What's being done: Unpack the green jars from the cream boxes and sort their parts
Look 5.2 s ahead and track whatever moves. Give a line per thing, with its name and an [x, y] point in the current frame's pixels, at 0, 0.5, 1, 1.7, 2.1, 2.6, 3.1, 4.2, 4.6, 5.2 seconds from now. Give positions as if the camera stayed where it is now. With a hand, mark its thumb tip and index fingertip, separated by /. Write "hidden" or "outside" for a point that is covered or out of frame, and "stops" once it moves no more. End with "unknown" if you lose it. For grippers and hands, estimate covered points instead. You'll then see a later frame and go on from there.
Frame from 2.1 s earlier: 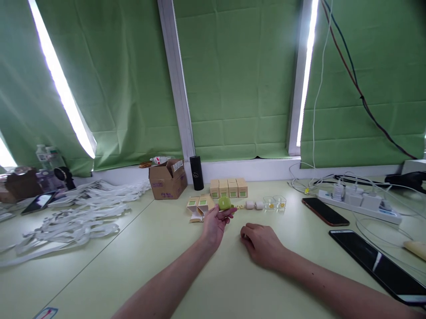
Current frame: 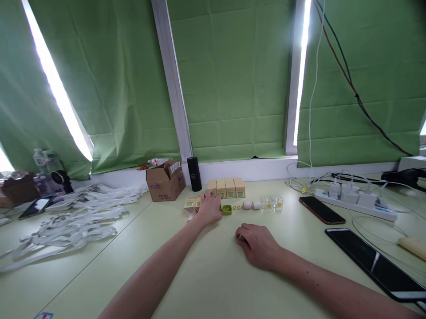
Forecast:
cream box with green label: [240, 188] [240, 188] [240, 188] [240, 188] [239, 189] [239, 188] [240, 227] [239, 227] [240, 226] [236, 217]
left hand: [221, 214]/[222, 202] [227, 213]/[229, 201] [216, 202]/[219, 201] [224, 233]/[227, 230] [225, 228]/[224, 234] [218, 231]/[225, 229] [221, 234]/[230, 214] [233, 236]/[233, 211] [238, 235]/[233, 221] [229, 224]/[231, 220]
right hand: [242, 240]/[239, 242] [243, 240]/[239, 242] [242, 241]/[239, 242] [250, 194]/[246, 195] [245, 191]/[241, 187] [244, 188]/[242, 182] [245, 229]/[244, 212] [251, 236]/[245, 218] [253, 224]/[250, 212] [245, 226]/[241, 206]

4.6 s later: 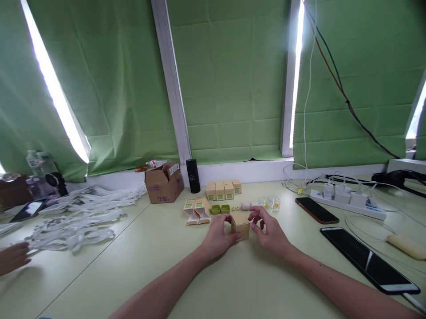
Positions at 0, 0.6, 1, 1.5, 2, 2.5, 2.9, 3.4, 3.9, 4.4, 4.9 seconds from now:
cream box with green label: [240, 226] [235, 217] [237, 220] [239, 223] [241, 222] [242, 222] [242, 222] [241, 223] [241, 225] [237, 222] [226, 207]
green-lidded jar with white inner pot: hidden hidden hidden hidden hidden [239, 225] [238, 221] [240, 222] [243, 221] [246, 219] [254, 217]
clear outer jar shell: hidden hidden hidden hidden hidden hidden hidden hidden hidden [246, 225] [255, 223]
left hand: [238, 235]/[233, 222] [229, 224]/[231, 221] [232, 228]/[237, 225] [238, 231]/[241, 219] [235, 234]/[240, 218] [236, 234]/[241, 216] [236, 234]/[238, 210] [236, 233]/[237, 210] [240, 236]/[244, 215] [235, 232]/[240, 212] [223, 217]/[219, 197]
right hand: [252, 224]/[249, 213] [245, 226]/[240, 206] [248, 231]/[242, 210] [250, 230]/[244, 210] [254, 220]/[249, 206] [263, 213]/[254, 203] [259, 221]/[248, 214] [252, 224]/[245, 220] [248, 223]/[247, 228] [250, 214]/[253, 220] [256, 209]/[260, 214]

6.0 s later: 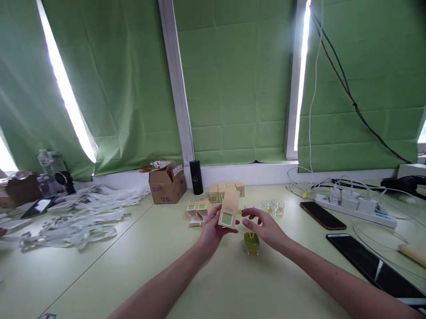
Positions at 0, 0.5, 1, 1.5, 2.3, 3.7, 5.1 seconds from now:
cream box with green label: [229, 209] [238, 203] [243, 202] [241, 205] [240, 207] [243, 210] [246, 212]
left hand: [223, 211]/[226, 207] [230, 209]/[231, 201] [243, 215]/[238, 198] [241, 218]/[236, 203] [238, 225]/[236, 205] [241, 219]/[235, 204] [232, 211]/[231, 206]
right hand: [243, 219]/[242, 215] [245, 203]/[240, 208] [251, 201]/[246, 207] [247, 208]/[245, 209] [244, 212]/[243, 212] [248, 208]/[243, 212] [249, 207]/[244, 207]

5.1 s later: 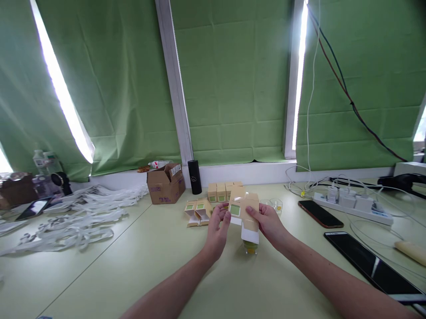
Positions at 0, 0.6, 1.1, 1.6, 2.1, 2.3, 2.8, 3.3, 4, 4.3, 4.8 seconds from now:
cream box with green label: [244, 212] [242, 213] [242, 217] [225, 194] [207, 227] [201, 238] [200, 236] [200, 233] stops
green-lidded jar with white inner pot: [250, 240] [250, 240] [250, 240] [250, 240] [250, 240] [250, 240] [250, 240] [250, 240] [250, 239] [247, 228] [247, 217]
clear outer jar shell: [251, 250] [251, 250] [251, 250] [251, 250] [251, 250] [251, 250] [251, 250] [251, 250] [252, 248] [248, 236] [251, 221]
left hand: [230, 211]/[229, 205] [235, 212]/[233, 213] [225, 215]/[229, 217] [221, 204]/[219, 203] unknown
right hand: [247, 206]/[242, 207] [246, 206]/[240, 210] [255, 202]/[254, 209] [255, 212]/[254, 216] [255, 214]/[253, 216] [255, 214]/[253, 217] [254, 214]/[252, 217] [254, 215]/[252, 218] [260, 207]/[255, 212] [253, 216]/[250, 217] [256, 216]/[250, 211]

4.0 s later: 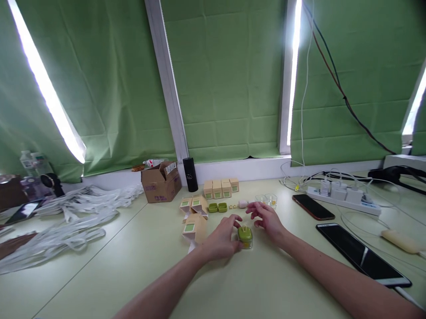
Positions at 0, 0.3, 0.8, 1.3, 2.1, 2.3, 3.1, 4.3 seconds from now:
green-lidded jar with white inner pot: [244, 234] [241, 224] [241, 213] [242, 214] [232, 218] [235, 219] [236, 222] [224, 212]
clear outer jar shell: [246, 243] [242, 232] [245, 216] [247, 215] [238, 218] [240, 220] [242, 222] [262, 192]
left hand: [244, 248]/[243, 224] [240, 231]/[239, 220] [230, 212]/[231, 209] [232, 215]/[234, 212] [236, 229]/[230, 212] [234, 228]/[234, 213] [230, 221]/[236, 224] [220, 208]/[218, 214]
right hand: [254, 203]/[249, 208] [246, 212]/[244, 213] [249, 212]/[244, 207] [250, 210]/[246, 204] [243, 223]/[242, 209] [241, 229]/[237, 212] [240, 231]/[235, 215] [263, 197]/[264, 188]

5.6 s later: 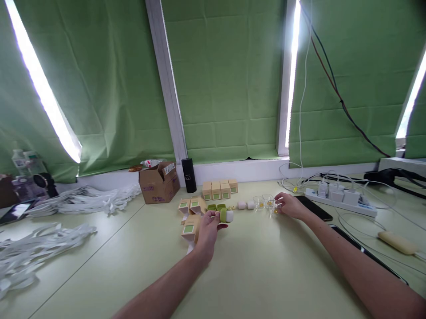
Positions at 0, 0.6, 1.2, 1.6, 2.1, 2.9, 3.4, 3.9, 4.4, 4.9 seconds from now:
green-lidded jar with white inner pot: [225, 216] [225, 216] [225, 216] [225, 216] [228, 218] [237, 215] [239, 217] [237, 220] stops
left hand: [223, 211]/[220, 216] [222, 210]/[220, 216] [222, 210]/[220, 216] [222, 213]/[220, 217] [226, 218]/[223, 220] [229, 213]/[230, 228] [229, 218]/[223, 218] [237, 224]/[234, 213] [237, 224]/[237, 214] [235, 225]/[238, 216]
right hand: [280, 211]/[275, 202] [269, 209]/[261, 206] [273, 207]/[264, 203] [279, 207]/[275, 208] [252, 214]/[244, 206] [240, 216]/[238, 213] [242, 213]/[239, 215] [239, 226]/[236, 217] [241, 226]/[233, 218] [244, 226]/[233, 216]

